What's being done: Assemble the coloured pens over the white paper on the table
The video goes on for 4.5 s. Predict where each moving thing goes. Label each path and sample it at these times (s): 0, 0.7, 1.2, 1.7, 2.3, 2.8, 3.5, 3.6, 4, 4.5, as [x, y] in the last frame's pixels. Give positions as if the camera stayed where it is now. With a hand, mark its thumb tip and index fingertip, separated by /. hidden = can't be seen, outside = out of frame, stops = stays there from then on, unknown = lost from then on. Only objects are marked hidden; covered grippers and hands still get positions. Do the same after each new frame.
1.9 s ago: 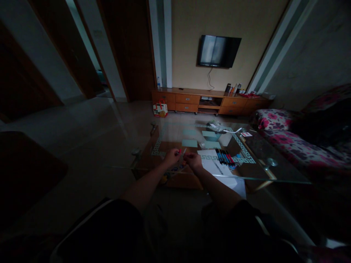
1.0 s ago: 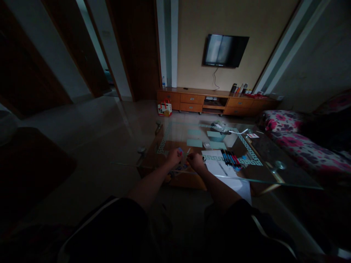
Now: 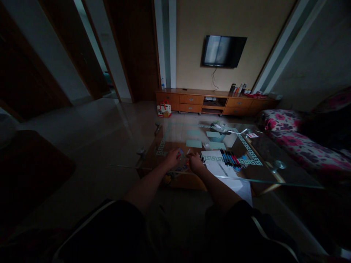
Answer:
left hand: [179, 157]/[181, 155] [181, 160]/[181, 161] [180, 157]/[181, 158] [182, 154]/[183, 154] [183, 155]/[185, 151] [183, 154]/[184, 152] [183, 155]/[185, 153] [183, 155]/[186, 153] [182, 152]/[184, 152] [183, 151]/[182, 150]
right hand: [191, 161]/[186, 157] [188, 161]/[187, 162] [189, 156]/[186, 155] stops

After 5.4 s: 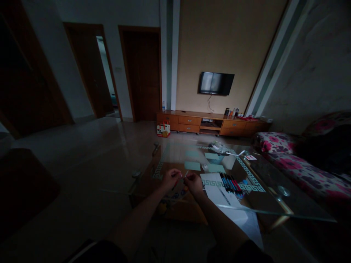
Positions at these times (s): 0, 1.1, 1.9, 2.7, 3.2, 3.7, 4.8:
left hand: [181, 174]/[181, 174] [183, 174]/[182, 174] [184, 176]/[184, 175] [184, 177]/[184, 174] [185, 181]/[185, 175] [184, 182]/[185, 176] [177, 178]/[179, 177]

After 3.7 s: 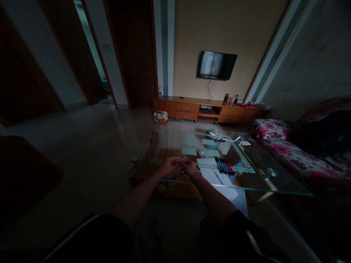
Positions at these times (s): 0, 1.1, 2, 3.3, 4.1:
left hand: [180, 165]/[181, 160] [174, 162]/[176, 161] [176, 163]/[180, 162] [178, 162]/[177, 152] [180, 164]/[180, 156]
right hand: [180, 162]/[180, 165] [182, 162]/[182, 163] [185, 161]/[182, 160] [210, 161]/[207, 156] [200, 163]/[198, 160]

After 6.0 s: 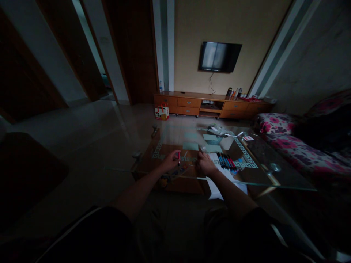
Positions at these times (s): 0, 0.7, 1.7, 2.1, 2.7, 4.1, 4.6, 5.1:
red pen barrel: [179, 159] [180, 159] [181, 159] [183, 159] [186, 160] [185, 161] stops
thin pen refill: [191, 165] [193, 164] [191, 160] [191, 156] [191, 157] hidden hidden hidden
left hand: [180, 160]/[181, 152] [181, 161]/[182, 154] [182, 162]/[182, 153] [185, 163]/[186, 156] [188, 166]/[189, 160] [188, 163]/[187, 164] [188, 164]/[187, 156] [187, 165]/[189, 153]
right hand: [197, 165]/[198, 166] [198, 166]/[198, 166] [196, 162]/[195, 159] [198, 157]/[196, 156] [197, 158]/[195, 156] [190, 162]/[187, 159] unknown

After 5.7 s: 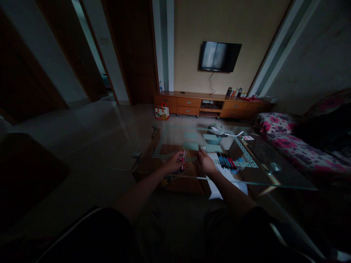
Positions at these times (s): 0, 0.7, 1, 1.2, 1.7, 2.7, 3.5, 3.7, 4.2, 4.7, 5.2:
left hand: [186, 163]/[185, 156] [187, 164]/[186, 158] [187, 164]/[186, 158] [187, 163]/[186, 158] [187, 164]/[186, 158] [188, 168]/[191, 165] [188, 168]/[190, 165] [188, 168]/[190, 165] [188, 168]/[190, 165] [188, 168]/[190, 164] [187, 167]/[188, 163]
right hand: [199, 159]/[196, 156] [194, 164]/[193, 162] [194, 165]/[193, 163] [194, 165]/[193, 164] [193, 163]/[192, 162] [195, 154]/[195, 154] [194, 155]/[195, 155] [193, 155]/[194, 155] [191, 159]/[192, 156] [190, 159]/[192, 157] [203, 150]/[202, 149]

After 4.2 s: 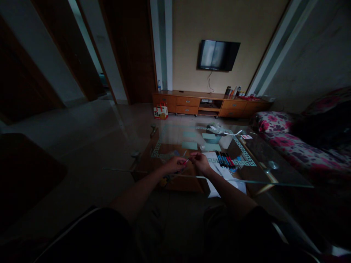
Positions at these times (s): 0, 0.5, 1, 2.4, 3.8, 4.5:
pen cap: hidden hidden hidden [203, 159] [205, 160] [203, 151]
right hand: [190, 158]/[191, 155] [189, 159]/[190, 156] [202, 149]/[201, 148] [204, 161]/[201, 156] [205, 160]/[206, 158] [201, 152]/[204, 147]

